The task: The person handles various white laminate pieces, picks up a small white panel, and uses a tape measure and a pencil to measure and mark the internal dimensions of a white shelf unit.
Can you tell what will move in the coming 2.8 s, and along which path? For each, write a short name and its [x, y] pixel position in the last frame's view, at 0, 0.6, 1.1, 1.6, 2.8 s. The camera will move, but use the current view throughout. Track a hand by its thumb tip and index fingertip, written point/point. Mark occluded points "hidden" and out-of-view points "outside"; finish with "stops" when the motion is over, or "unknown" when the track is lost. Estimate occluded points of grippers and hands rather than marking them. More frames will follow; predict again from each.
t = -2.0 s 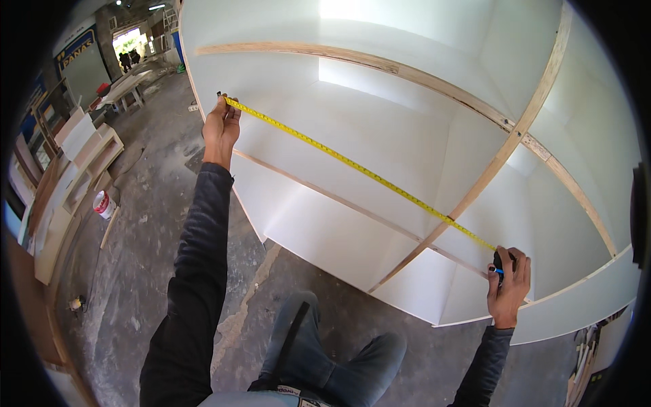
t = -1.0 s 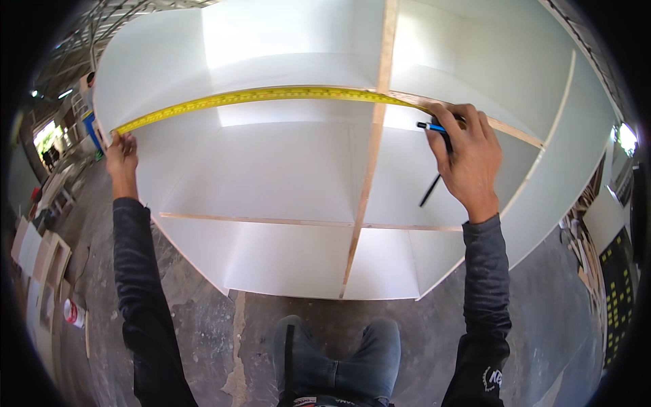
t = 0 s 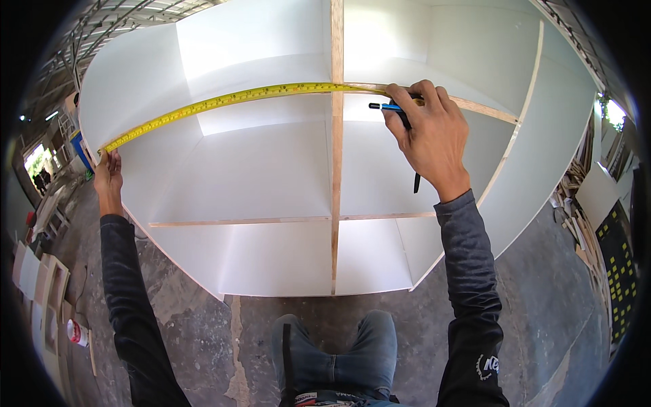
blue and black pencil: [388, 107] [400, 95] [393, 94] [393, 99] [388, 97]
left hand: [105, 151]/[107, 148] [105, 149]/[107, 148] [104, 151]/[107, 150] [292, 92]/[328, 86] [305, 76]/[353, 85]

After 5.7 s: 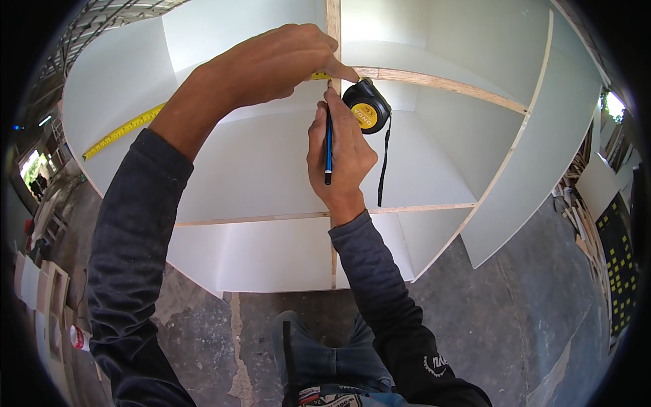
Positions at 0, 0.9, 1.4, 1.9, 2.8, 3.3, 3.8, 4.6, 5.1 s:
black tape measure with yellow blade: [366, 108] [368, 107] [368, 108] [366, 108] [369, 107] [369, 108] [367, 107] [359, 106] [353, 104]
blue and black pencil: [329, 140] [332, 139] [332, 140] [332, 140] [336, 141] [335, 140] [334, 141] [368, 106] [363, 102]
left hand: [300, 67]/[345, 70] [300, 67]/[346, 71] [300, 64]/[345, 70] [300, 65]/[343, 70] [300, 67]/[347, 71] [300, 67]/[346, 70] [296, 69]/[342, 70] [298, 67]/[333, 66] [174, 106]/[173, 95]
right hand: [321, 113]/[332, 94] [322, 113]/[334, 94] [325, 113]/[334, 93] [322, 114]/[334, 93] [329, 114]/[336, 94] [330, 112]/[335, 94] [326, 114]/[334, 95] [342, 111]/[353, 76] [334, 111]/[347, 73]

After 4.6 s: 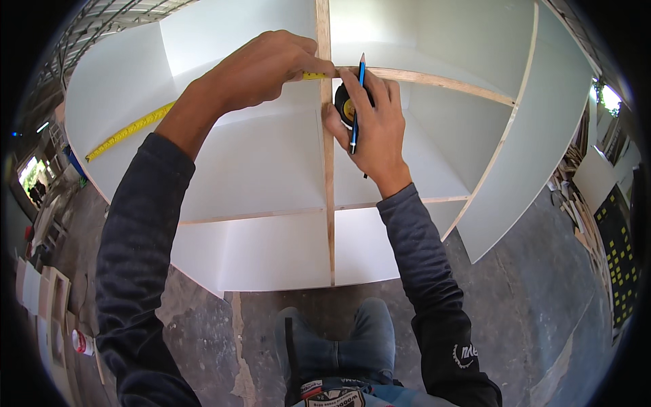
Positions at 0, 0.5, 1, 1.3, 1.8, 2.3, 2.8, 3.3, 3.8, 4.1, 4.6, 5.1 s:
left hand: [292, 69]/[324, 67] [176, 107]/[175, 98] [109, 140]/[107, 136] [108, 138]/[105, 136] [111, 137]/[106, 135] [112, 139]/[89, 151] [115, 139]/[92, 157] [121, 138]/[101, 144] [121, 137]/[99, 145] [120, 138]/[95, 149] [120, 136]/[92, 148] [119, 137]/[93, 142]

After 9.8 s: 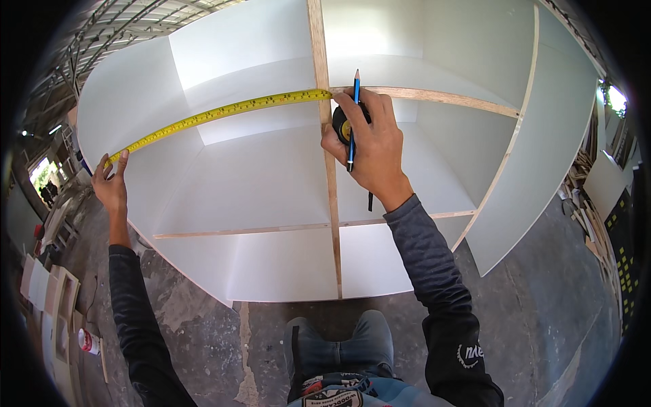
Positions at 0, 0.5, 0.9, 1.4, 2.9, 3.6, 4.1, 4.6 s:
black tape measure with yellow blade: [347, 124] [348, 124] [348, 124] [350, 125] [356, 127] [339, 288] [340, 294] [337, 214]
blue and black pencil: [354, 120] [355, 120] [355, 121] [356, 120] [360, 122] [352, 294] [359, 276] [437, 226]
left hand: [125, 153]/[107, 155] [124, 154]/[106, 156] [124, 154]/[106, 154] [116, 157]/[102, 159] [113, 168]/[107, 165] [286, 277]/[298, 262] [328, 278]/[343, 282] [341, 214]/[342, 206]
right hand: [332, 129]/[340, 98] [333, 130]/[341, 98] [334, 130]/[342, 100] [333, 130]/[341, 96] [337, 133]/[341, 101] [331, 298]/[337, 277] [355, 293]/[361, 275] [427, 198]/[411, 211]

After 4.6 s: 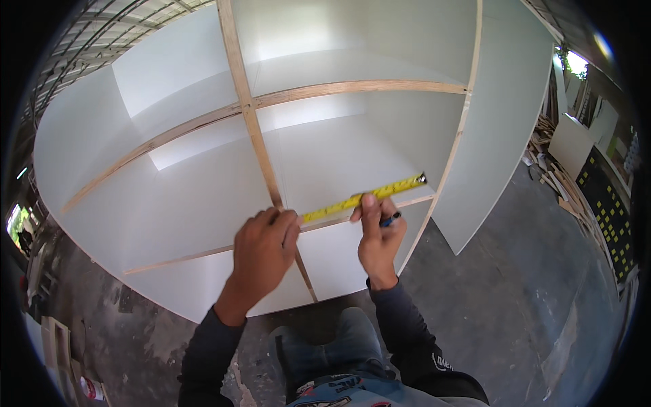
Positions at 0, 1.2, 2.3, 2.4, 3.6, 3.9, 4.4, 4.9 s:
black tape measure with yellow blade: [283, 224] [167, 157] [166, 155] [165, 154] stops
blue and black pencil: [390, 219] [455, 127] [391, 138] [376, 134] [308, 115] [309, 114] [327, 108] [427, 148]
left hand: [288, 223]/[287, 215] [178, 145]/[172, 144] [178, 142]/[174, 138] stops
right hand: [374, 191]/[360, 208] [448, 98]/[440, 105] [451, 125]/[366, 119] [437, 120]/[348, 124] [279, 114]/[272, 109] [279, 114]/[272, 109] [301, 99]/[290, 101] [436, 126]/[419, 116]

